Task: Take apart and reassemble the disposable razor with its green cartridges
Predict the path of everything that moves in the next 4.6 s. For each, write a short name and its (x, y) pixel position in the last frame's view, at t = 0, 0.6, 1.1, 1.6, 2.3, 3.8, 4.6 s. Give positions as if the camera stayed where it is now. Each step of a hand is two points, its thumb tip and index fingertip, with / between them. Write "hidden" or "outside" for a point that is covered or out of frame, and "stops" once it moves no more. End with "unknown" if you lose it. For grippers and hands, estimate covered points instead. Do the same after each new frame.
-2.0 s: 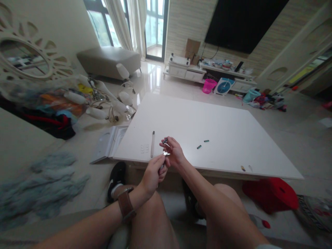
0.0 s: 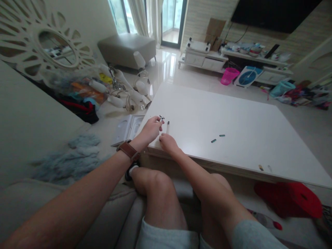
razor handle: (160, 122) (149, 125) (156, 130) (163, 130) (160, 126) (173, 138) (169, 137)
clear plastic cartridge tray: (160, 140) (165, 125) (167, 123) (174, 123) (167, 124) (204, 142) (183, 134)
green razor cartridge: hidden hidden hidden hidden (156, 136) (168, 146) (166, 143)
green razor cartridge: (213, 141) (213, 141) (213, 141) (213, 141) (213, 141) (200, 141) (175, 125)
left hand: (162, 126)/(164, 124) (157, 116)/(156, 119) (159, 115)/(159, 123) (159, 117)/(163, 125) (157, 117)/(161, 122) (172, 125)/(173, 135) (169, 125)/(170, 131)
right hand: (162, 141)/(160, 143) (166, 130)/(164, 132) (159, 134)/(159, 134) (157, 133)/(158, 134) (158, 139)/(156, 136) (197, 143)/(198, 141) (176, 130)/(172, 129)

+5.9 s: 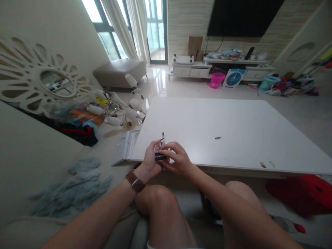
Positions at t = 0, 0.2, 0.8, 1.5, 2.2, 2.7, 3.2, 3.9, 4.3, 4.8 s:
green razor cartridge: (218, 138) (218, 138) (218, 138) (218, 138) (218, 138) (218, 138) (218, 138) (218, 138) (216, 139) (200, 143)
left hand: (162, 141)/(163, 146) (162, 142)/(161, 146) (163, 143)/(161, 147) (164, 142)/(162, 148) (163, 145)/(162, 148) (166, 148)/(163, 151) unknown
right hand: (161, 160)/(157, 152) (160, 158)/(157, 153) (160, 160)/(157, 153) (158, 164)/(158, 153) (160, 163)/(158, 154) (162, 165)/(160, 156) (160, 164)/(158, 155) (183, 139)/(180, 136) (216, 142)/(215, 140) (203, 145)/(200, 145)

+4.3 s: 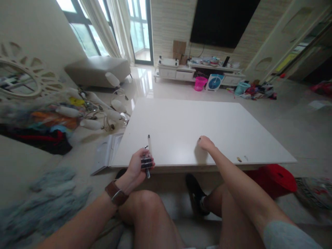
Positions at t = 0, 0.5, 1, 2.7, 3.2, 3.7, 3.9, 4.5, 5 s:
razor handle: (147, 162) (147, 162) (146, 161) (143, 156) (144, 156) (143, 152) (142, 150) (143, 152) (138, 159)
green razor cartridge: (200, 139) (186, 144) (153, 139) (136, 154) (138, 154) (140, 152) (140, 152) (140, 154) (139, 155)
left hand: (149, 151)/(149, 155) (150, 152)/(149, 156) (146, 148)/(146, 153) (143, 145)/(143, 150) (144, 146)/(143, 151) unknown
right hand: (200, 142)/(199, 140) (189, 145)/(186, 146) (158, 143)/(155, 143) (140, 168)/(138, 154) (140, 168)/(139, 155) (142, 163)/(141, 154) (145, 155)/(144, 155) (146, 155)/(145, 156) (143, 157)/(138, 154)

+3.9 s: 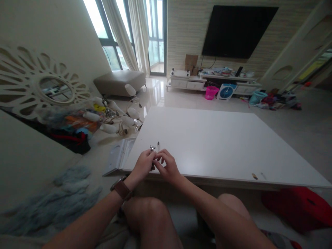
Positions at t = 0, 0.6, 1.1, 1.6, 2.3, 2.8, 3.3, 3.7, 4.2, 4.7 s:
razor handle: (153, 157) (153, 159) (148, 165) (150, 159) (150, 165) (149, 163) (148, 159) (148, 160) (149, 161) (151, 162)
clear plastic cartridge tray: (155, 163) (154, 166) (151, 166) (151, 165) (152, 166) (150, 163) (147, 159) (148, 160) (149, 161) (153, 162)
green razor cartridge: (153, 160) (151, 161) (150, 162) (151, 162) (151, 161) (148, 158) (146, 154) (147, 155) (148, 156) (152, 157)
left hand: (157, 154)/(156, 158) (158, 156)/(158, 160) (153, 154)/(153, 159) (155, 154)/(154, 158) (156, 152)/(154, 159) (153, 150)/(151, 155) (149, 146)/(148, 151) (151, 148)/(149, 152) (152, 148)/(152, 153) (155, 149)/(154, 154)
right hand: (155, 161)/(154, 161) (155, 162)/(154, 163) (153, 164)/(148, 161) (153, 163)/(150, 162) (155, 162)/(151, 161) (151, 172)/(147, 157) (145, 184)/(143, 158) (149, 176)/(143, 159) (150, 177)/(146, 157) (152, 171)/(153, 158)

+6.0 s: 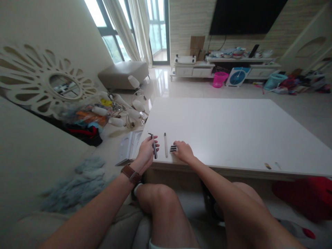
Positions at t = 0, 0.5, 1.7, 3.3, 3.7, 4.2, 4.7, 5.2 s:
razor handle: (154, 146) (160, 146) (166, 140) (156, 145) (155, 146) stops
clear plastic cartridge tray: (173, 148) (166, 150) stops
green razor cartridge: (173, 151) (166, 152) stops
green razor cartridge: (173, 148) (166, 150) stops
green razor cartridge: (174, 146) (166, 148) stops
left hand: (157, 140)/(157, 137) (163, 140)/(162, 138) (186, 189)/(204, 167) (185, 165)/(194, 154) (185, 165)/(195, 155) (185, 166)/(197, 156) (183, 166)/(199, 162) (183, 166)/(198, 161)
right hand: (173, 152)/(174, 146) (165, 153)/(166, 147) (160, 142)/(161, 139) (155, 146)/(154, 142) (154, 144)/(153, 145) (156, 142)/(154, 144) (160, 145)/(151, 146) (162, 147)/(150, 146)

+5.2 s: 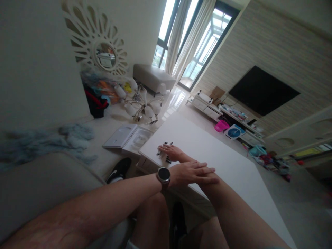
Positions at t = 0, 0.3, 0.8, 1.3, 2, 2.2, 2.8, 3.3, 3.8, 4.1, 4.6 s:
left hand: (198, 179)/(213, 180) (199, 179)/(213, 181) (200, 184)/(211, 186) (189, 190)/(209, 181) (198, 186)/(209, 184) (199, 186)/(207, 184) (200, 185)/(204, 183) stops
right hand: (168, 155)/(159, 148) (168, 155)/(159, 148) (170, 152)/(167, 138) (209, 157)/(197, 146) (209, 155)/(197, 144) (208, 156)/(195, 145) (203, 156)/(189, 145) stops

